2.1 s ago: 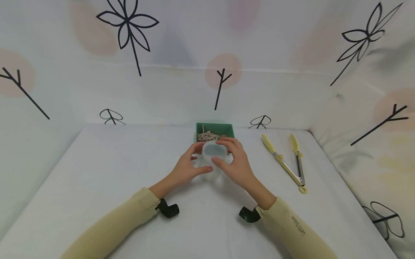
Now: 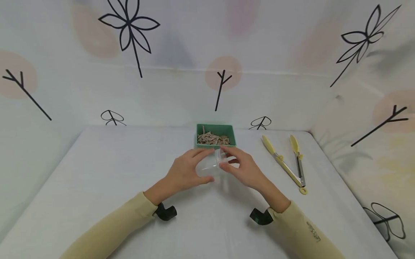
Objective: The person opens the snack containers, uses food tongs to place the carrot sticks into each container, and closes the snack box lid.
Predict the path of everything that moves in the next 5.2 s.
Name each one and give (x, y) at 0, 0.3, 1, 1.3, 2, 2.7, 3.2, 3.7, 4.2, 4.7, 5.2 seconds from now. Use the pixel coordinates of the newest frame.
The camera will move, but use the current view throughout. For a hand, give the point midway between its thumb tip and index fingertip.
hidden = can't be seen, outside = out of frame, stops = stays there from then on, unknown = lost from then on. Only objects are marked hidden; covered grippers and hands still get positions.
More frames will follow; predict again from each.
clear plastic jar: (209, 164) (209, 165) (209, 165) (209, 165) (205, 159) (187, 148) (177, 145) (174, 147) (175, 147) (177, 145) (177, 145)
clear round lid: (221, 159) (220, 160) (221, 163) (222, 162) (233, 161) (235, 172) stops
left hand: (220, 165) (219, 166) (219, 167) (220, 167) (213, 160) (194, 147) (184, 142) (180, 142) (182, 140) (185, 137) (184, 137)
right hand: (225, 156) (225, 155) (226, 159) (227, 158) (236, 159) (237, 170) (237, 170) (266, 153) (292, 148) (288, 152) (290, 151)

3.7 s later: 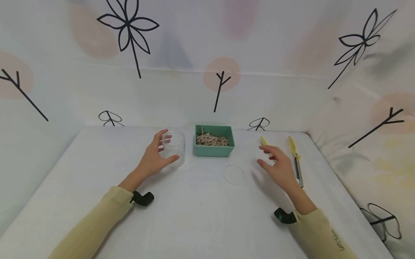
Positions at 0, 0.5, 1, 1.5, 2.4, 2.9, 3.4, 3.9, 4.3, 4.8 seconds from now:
yellow food tongs: (289, 165) (289, 165) (287, 164) (286, 160) (282, 148) (264, 143) (246, 137) (238, 137) (239, 135) (246, 133)
left hand: (179, 143) (181, 141) (184, 138) stops
right hand: (265, 155) (290, 149) (286, 153) (288, 152) (276, 141) (254, 138) (235, 137) (229, 136) (228, 136) (236, 135)

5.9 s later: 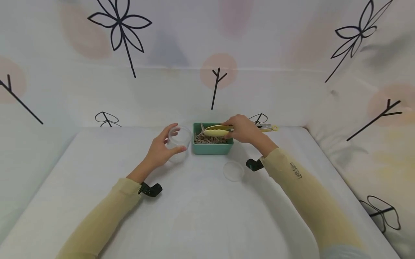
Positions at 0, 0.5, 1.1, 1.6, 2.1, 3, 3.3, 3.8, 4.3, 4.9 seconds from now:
yellow food tongs: (239, 129) (243, 128) (243, 122) (227, 120) (218, 122) (239, 123) (245, 126) (241, 129) (239, 130) (237, 130)
small bunch of brown snack sticks: (203, 131) (206, 127) (204, 126) (185, 127) (180, 134) (184, 154) stops
left hand: (188, 136) (191, 134) (192, 134) (192, 135) (194, 136) (197, 136) (197, 137) (197, 136) (197, 136) (190, 135)
right hand: (229, 132) (234, 129) (233, 126) (216, 126) (207, 130) (227, 127) (233, 129) (232, 133) (230, 134) (228, 134)

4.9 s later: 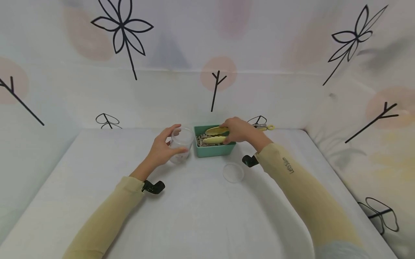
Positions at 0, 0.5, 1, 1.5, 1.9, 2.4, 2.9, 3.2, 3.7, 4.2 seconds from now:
yellow food tongs: (236, 132) (233, 134) (235, 132) (239, 127) (228, 122) (213, 123) (214, 120) (211, 126) (217, 128) (222, 128)
small bunch of brown snack sticks: hidden (200, 137) (202, 134) (205, 125) (191, 119) (177, 122) (178, 118) (174, 125) (181, 138) (182, 155)
right hand: (227, 135) (223, 136) (226, 133) (230, 126) (219, 121) (206, 125) (207, 122) (203, 128) (206, 131) (212, 129)

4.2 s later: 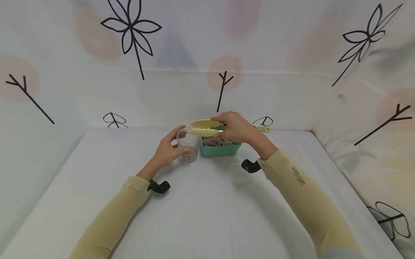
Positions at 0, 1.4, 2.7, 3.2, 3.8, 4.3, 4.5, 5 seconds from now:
yellow food tongs: (228, 129) (245, 132) (237, 138) (241, 137) (242, 126) (230, 122) (223, 126) (222, 130)
right hand: (218, 129) (237, 137) (228, 139) (231, 138) (232, 126) (219, 122) (211, 128) (210, 133)

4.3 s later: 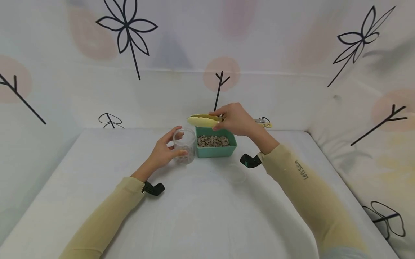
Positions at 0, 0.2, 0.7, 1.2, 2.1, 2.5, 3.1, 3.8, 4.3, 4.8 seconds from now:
yellow food tongs: (227, 122) (220, 127) (219, 130) (226, 128) (233, 131) (233, 136) (237, 128) (236, 132) stops
right hand: (216, 122) (208, 128) (207, 134) (216, 127) (226, 136) (225, 137) (230, 135) (227, 137) (224, 137) (223, 137)

